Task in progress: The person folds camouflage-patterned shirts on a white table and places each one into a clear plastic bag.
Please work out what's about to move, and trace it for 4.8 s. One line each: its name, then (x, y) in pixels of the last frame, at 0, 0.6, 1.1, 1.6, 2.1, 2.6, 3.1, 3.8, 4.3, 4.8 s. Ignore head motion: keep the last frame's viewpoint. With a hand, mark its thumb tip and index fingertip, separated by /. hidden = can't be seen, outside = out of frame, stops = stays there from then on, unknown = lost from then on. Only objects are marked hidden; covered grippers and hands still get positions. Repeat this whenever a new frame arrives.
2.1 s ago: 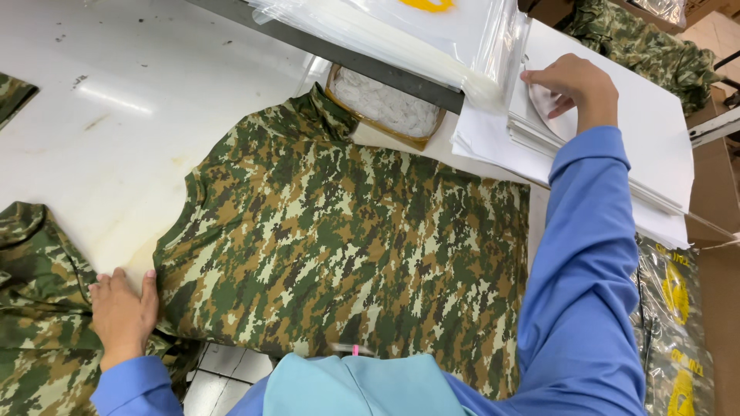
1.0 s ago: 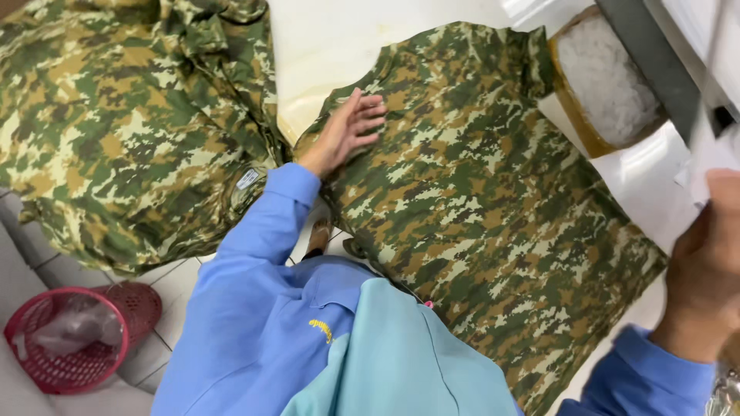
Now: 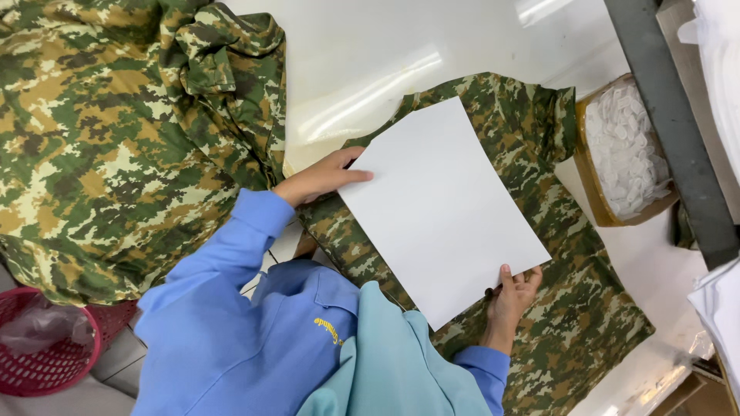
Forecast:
camouflage T-shirt: (532, 214) (532, 214) (532, 214) (532, 214) (532, 214) (516, 252) (505, 292) (481, 248) (494, 295) (495, 285)
white paper insert sheet: (442, 210) (428, 194) (430, 190) (428, 192) (430, 191) (436, 199) (441, 202) (445, 143) stops
left hand: (377, 176)/(378, 165) (337, 171)/(328, 137) (328, 178)/(324, 144) (332, 181)/(328, 148) (334, 179)/(330, 148) (332, 253)/(318, 215) (386, 241)/(353, 261) (352, 187)/(334, 134) (461, 266)/(483, 260) (477, 259)/(477, 254)
right hand: (506, 271)/(530, 267) (500, 261)/(520, 261) (505, 258)/(524, 261) (499, 253)/(530, 251) (502, 253)/(530, 249) (469, 269)/(471, 238) (462, 278)/(460, 240) (453, 274)/(475, 252) (457, 352)/(471, 340) outside

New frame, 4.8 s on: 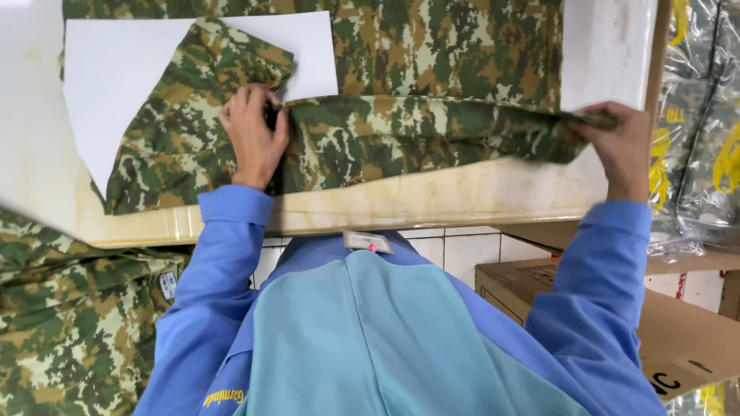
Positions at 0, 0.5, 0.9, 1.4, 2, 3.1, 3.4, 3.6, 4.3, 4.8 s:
camouflage T-shirt: (347, 104) (357, 89) (347, 65) (335, 42) (333, 36) (355, 106) (353, 104) (355, 103) (364, 106) (338, 132)
left hand: (283, 118)/(275, 115) (282, 126)/(284, 121) (311, 123)/(283, 78) outside outside (306, 111)/(312, 107) (351, 81)/(350, 68) (379, 74)/(384, 27) (238, 186)/(239, 178) (199, 153)/(184, 140)
right hand: (571, 132)/(578, 120) (567, 115)/(577, 113) (563, 119)/(565, 105) outside outside (581, 103)/(564, 98) (560, 76)/(554, 52) (526, 49)/(538, 17) (349, 172)/(320, 156) (233, 155)/(234, 143)

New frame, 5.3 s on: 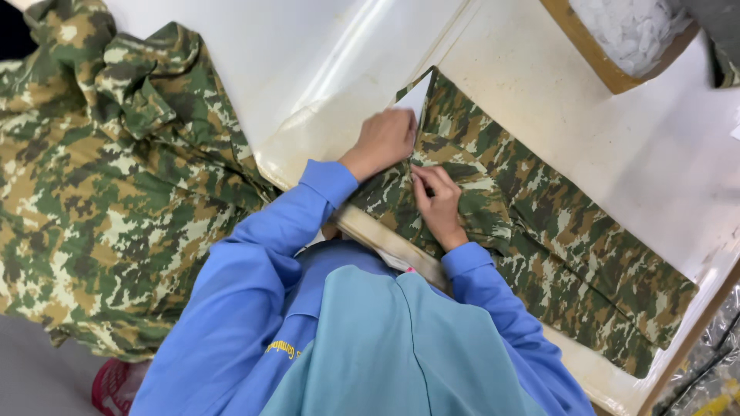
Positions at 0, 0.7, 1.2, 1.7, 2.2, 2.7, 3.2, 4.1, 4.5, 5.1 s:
camouflage T-shirt: (515, 220) (525, 222) (535, 231) (533, 229) (547, 230) (533, 217) (520, 184) (494, 225) (483, 221) (481, 225)
small clear plastic clip: hidden hidden hidden hidden hidden hidden hidden (421, 154) (407, 147) (406, 149)
left hand: (415, 141)/(411, 142) (424, 102)/(418, 95) (416, 170)/(408, 175) (411, 158)/(407, 162) (414, 161)/(410, 160) (415, 162)/(411, 159) (415, 159)/(414, 156) (415, 165)/(416, 155) (418, 165)/(416, 157) (411, 169)/(398, 137)
right hand: (417, 181)/(411, 172) (418, 183)/(423, 166) (425, 181)/(425, 163) (425, 181)/(422, 166) (449, 205)/(437, 190) (590, 52)/(577, 35) outside (431, 160)/(426, 149) (416, 147)/(410, 152) (421, 154)/(404, 156)

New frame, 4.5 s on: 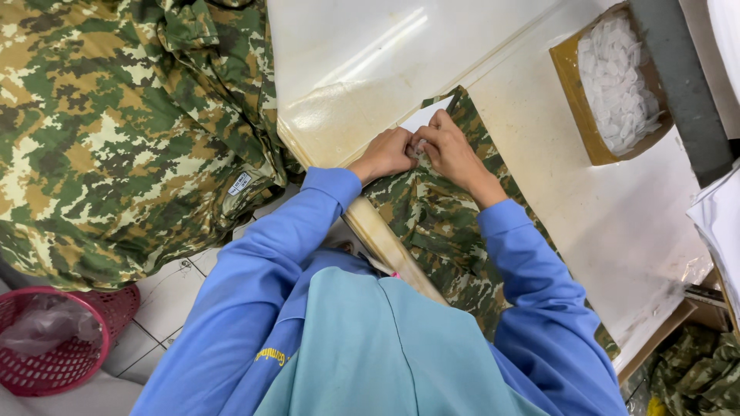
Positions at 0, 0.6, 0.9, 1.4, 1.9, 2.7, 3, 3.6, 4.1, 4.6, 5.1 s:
camouflage T-shirt: (462, 237) (462, 238) (474, 254) (519, 268) (480, 234) (496, 258) (513, 267) (465, 239) (513, 231) (411, 162) (464, 226)
small clear plastic clip: (415, 148) (412, 150) (408, 151) (396, 143) (407, 132) (407, 132) (407, 132) (407, 132) hidden hidden hidden
left hand: (417, 170)/(416, 164) (411, 170)/(408, 139) (409, 171)/(407, 140) (400, 162)/(402, 139) (522, 234)/(544, 211) (581, 316)/(576, 294) (595, 317)/(609, 301) (542, 377)/(552, 378) (452, 240)/(452, 221) (352, 106)/(351, 83) (492, 130)/(503, 132)
right hand: (424, 150)/(418, 152) (428, 156)/(412, 154) (425, 154)/(416, 161) (448, 170)/(437, 155) (575, 371)/(595, 378) (539, 396)/(550, 380) (541, 404)/(551, 391) (589, 327)/(583, 311) (587, 141)/(581, 131) (471, 76)/(473, 84) (552, 228)/(545, 232)

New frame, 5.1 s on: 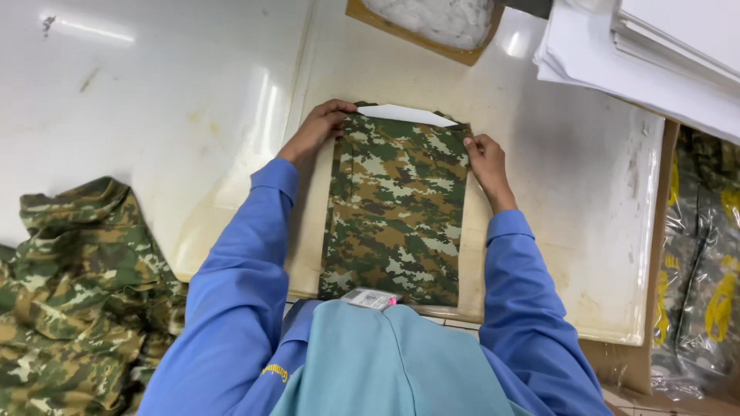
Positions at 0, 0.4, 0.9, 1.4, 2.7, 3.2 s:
camouflage T-shirt: (395, 208) (405, 203) (403, 197) (401, 193) (460, 93) (383, 177)
white paper insert sheet: (405, 114) (405, 114) (405, 114) (405, 114) (475, 50) (373, 272)
left hand: (345, 121)/(357, 113) (353, 139)/(369, 117) (346, 112)/(352, 110) (356, 122)/(349, 113) (324, 71)/(249, 59) (312, 259)/(312, 259)
right hand: (470, 148)/(469, 153) (479, 149)/(472, 126) (476, 135)/(469, 125) (476, 131)/(467, 123) (599, 103)/(647, 87) (444, 270)/(438, 276)

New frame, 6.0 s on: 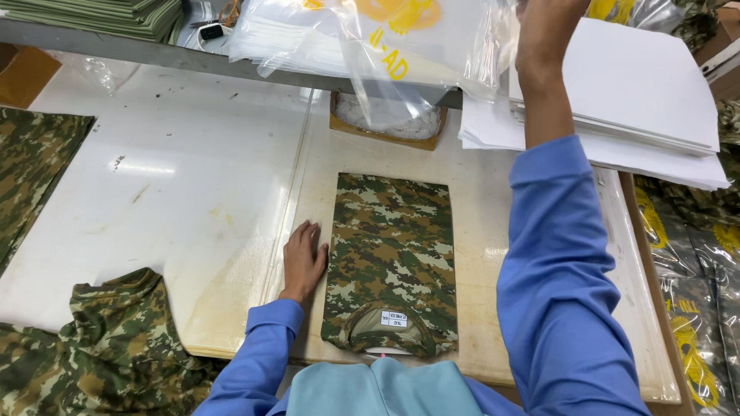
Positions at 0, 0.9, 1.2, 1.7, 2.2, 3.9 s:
clear plastic bag with yellow emblem: (405, 40) (337, 235) (356, 258) (366, 258) (353, 230) (379, 173)
left hand: (326, 250)/(317, 230) (315, 217)/(309, 181) (289, 186)/(321, 198) (296, 226)/(296, 205) (413, 256)/(407, 241) unknown
right hand: outside/(564, 5) (403, 183)/(402, 179) (450, 201)/(449, 207) (470, 255)/(471, 253) (402, 238)/(423, 247) (498, 142)/(506, 128)

